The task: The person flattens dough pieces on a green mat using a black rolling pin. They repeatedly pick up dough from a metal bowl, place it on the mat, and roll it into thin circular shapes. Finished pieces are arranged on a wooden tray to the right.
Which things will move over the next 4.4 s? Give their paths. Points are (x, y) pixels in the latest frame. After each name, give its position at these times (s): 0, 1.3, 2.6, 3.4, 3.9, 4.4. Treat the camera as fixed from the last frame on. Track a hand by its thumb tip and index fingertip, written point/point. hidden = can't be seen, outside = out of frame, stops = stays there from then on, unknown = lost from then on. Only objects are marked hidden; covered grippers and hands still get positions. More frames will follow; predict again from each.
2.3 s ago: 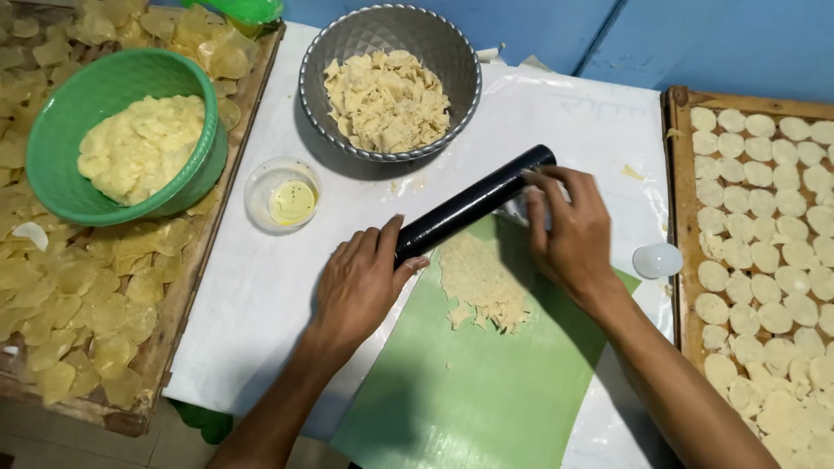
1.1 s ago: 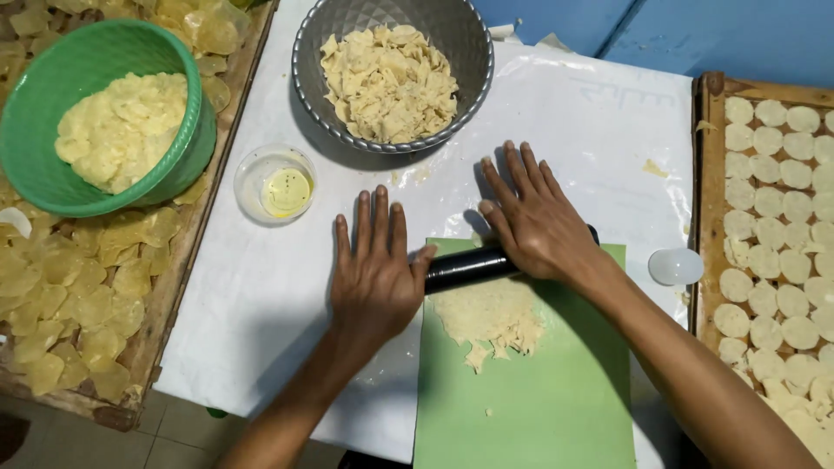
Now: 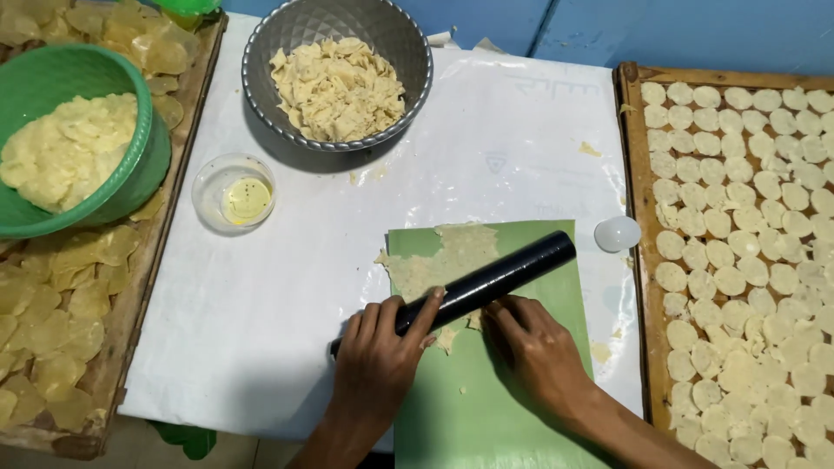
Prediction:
black rolling pin: (453, 298) (413, 243) (422, 248) (416, 226) (430, 265) (434, 257)
left hand: (431, 335)/(437, 287) (369, 308)/(358, 256) (399, 255)/(372, 211) (399, 238)/(375, 183) (404, 298)/(393, 255) (412, 243)/(374, 201)
right hand: (491, 331)/(486, 303) (444, 296)/(429, 274) (448, 231)/(450, 181) (439, 166)/(448, 137) (469, 257)/(466, 223) (441, 235)/(449, 192)

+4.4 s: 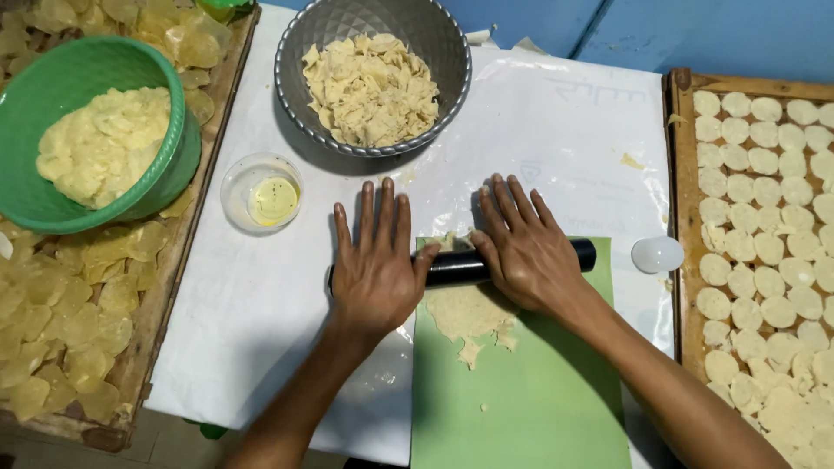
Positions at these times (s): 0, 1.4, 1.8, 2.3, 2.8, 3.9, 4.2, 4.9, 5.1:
black rolling pin: (463, 267) (455, 228) (450, 219) (424, 202) (422, 202) (418, 188) (413, 185) (466, 235) (459, 272)
left hand: (442, 253)/(404, 207) (440, 221)/(408, 178) (410, 244)/(400, 197) (354, 247)/(354, 231) (341, 250)/(354, 237) (341, 249)/(353, 230) (342, 252)/(352, 232) (399, 304)/(379, 254) (404, 308)/(398, 268)
right hand: (471, 245)/(480, 200) (451, 194)/(462, 150) (480, 177)/(485, 137) (539, 242)/(541, 232) (456, 223)/(457, 221) (441, 281)/(433, 267) (432, 298)/(426, 278) (505, 286)/(496, 258) (474, 294)/(470, 253)

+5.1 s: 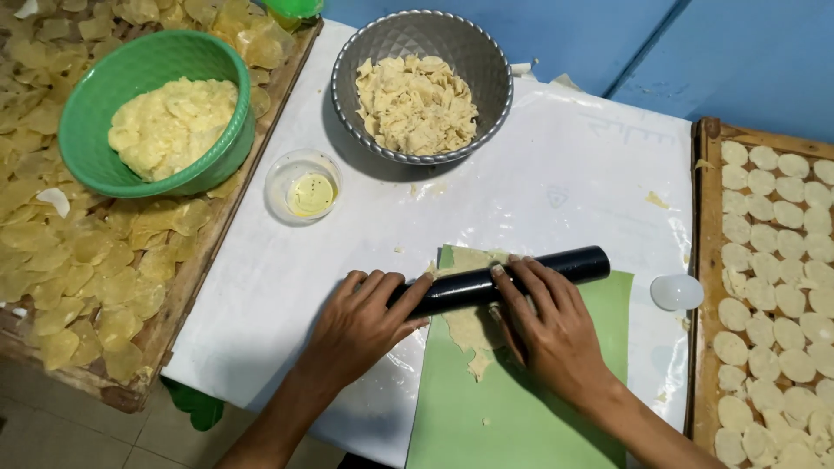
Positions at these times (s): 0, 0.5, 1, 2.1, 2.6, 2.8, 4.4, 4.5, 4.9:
black rolling pin: (485, 285) (474, 251) (482, 246) (474, 215) (477, 216) (476, 218) (510, 275) (509, 270) (493, 307)
left hand: (426, 314)/(425, 274) (444, 242)/(412, 199) (452, 229)/(420, 184) (405, 224)/(392, 207) (406, 224)/(392, 211) (407, 225)/(393, 211) (441, 304)/(436, 263) (436, 306)/(431, 267) (434, 312)/(433, 271)
right hand: (496, 309)/(498, 268) (477, 241)/(485, 201) (485, 217)/(494, 180) (436, 281)/(440, 271) (412, 288)/(407, 285) (460, 289)/(468, 281) unknown

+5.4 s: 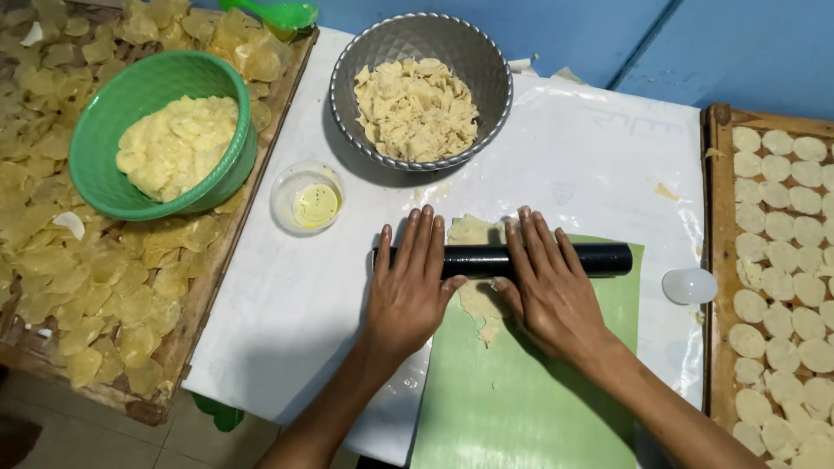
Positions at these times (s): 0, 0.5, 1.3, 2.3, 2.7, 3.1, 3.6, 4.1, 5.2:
black rolling pin: (503, 261) (506, 302) (500, 264) (496, 260) (487, 246) (506, 263) (514, 254) (519, 279) (522, 278)
green mat: (528, 361) (528, 361) (528, 361) (547, 397) (546, 387) (533, 360) stops
left hand: (467, 271)/(444, 217) (458, 320)/(448, 282) (475, 253)/(433, 207) (430, 273)/(418, 243) (439, 307)/(423, 264) (451, 297)/(440, 253) (467, 233)/(438, 189) (477, 282)/(443, 225) (471, 222)/(457, 188)
right hand: (493, 273)/(507, 219) (495, 298)/(493, 250) (486, 243)/(488, 204) (611, 256)/(614, 250) (590, 249)/(609, 258) (620, 184)/(636, 141) (518, 189)/(539, 143) (534, 294)/(542, 244) (535, 341)/(516, 295)

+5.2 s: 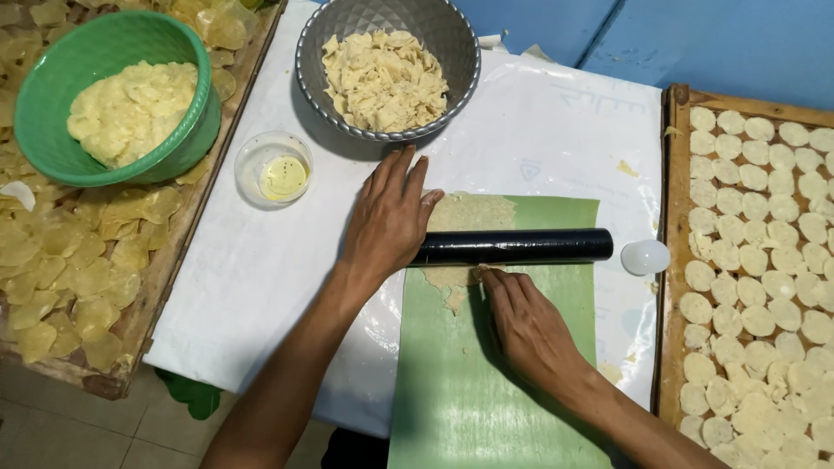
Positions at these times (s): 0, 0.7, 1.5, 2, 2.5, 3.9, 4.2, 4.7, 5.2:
black rolling pin: (489, 248) (484, 254) (494, 311) (497, 284) (494, 291) (470, 248) (475, 257) (492, 260) (499, 314)
left hand: (439, 194)/(425, 160) (445, 231)/(420, 189) (441, 332)/(439, 292) (438, 268)/(435, 244) (436, 318)/(435, 278) (415, 297)/(401, 253) (440, 279)/(421, 224) (455, 268)/(427, 214) (457, 362)/(450, 320)
right hand: (502, 310)/(484, 266) (507, 218)/(518, 173) (525, 343)/(534, 289) (480, 316)/(464, 291) (470, 349)/(461, 337) (530, 264)/(528, 262) (501, 214)/(511, 171) (503, 242)/(518, 189) (526, 379)/(541, 312)

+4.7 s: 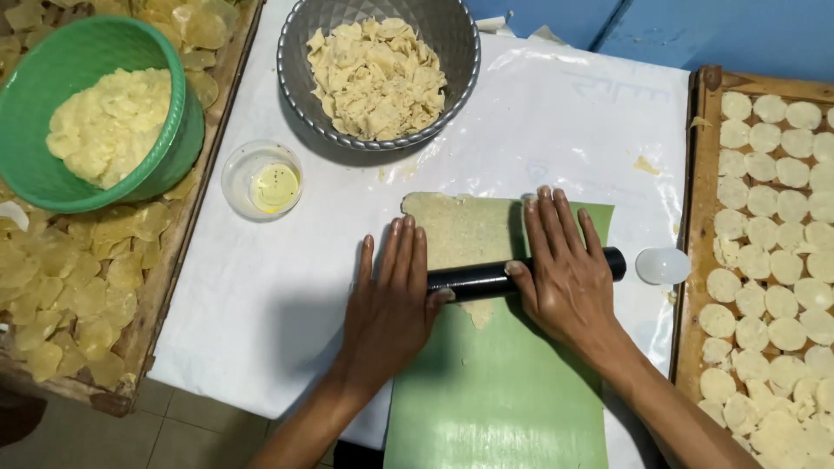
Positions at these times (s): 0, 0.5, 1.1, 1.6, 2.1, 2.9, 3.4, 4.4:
black rolling pin: (493, 279) (500, 336) (510, 277) (512, 195) (505, 196) (528, 187) (531, 193) (544, 184)
green mat: (502, 341) (502, 341) (508, 341) (515, 327) stops
left hand: (452, 288)/(422, 228) (454, 385)/(446, 342) (454, 308)/(447, 256) (457, 235)/(451, 187) (446, 230)/(446, 195) (437, 231)/(432, 223) (467, 224)/(459, 191) (436, 225)/(442, 218)
right hand: (506, 258)/(524, 198) (528, 405)/(546, 337) outside/(514, 432) (506, 457)/(503, 384) (449, 97)/(438, 75) (400, 110)/(409, 104) (428, 76)/(431, 65) (393, 36)/(394, 46)

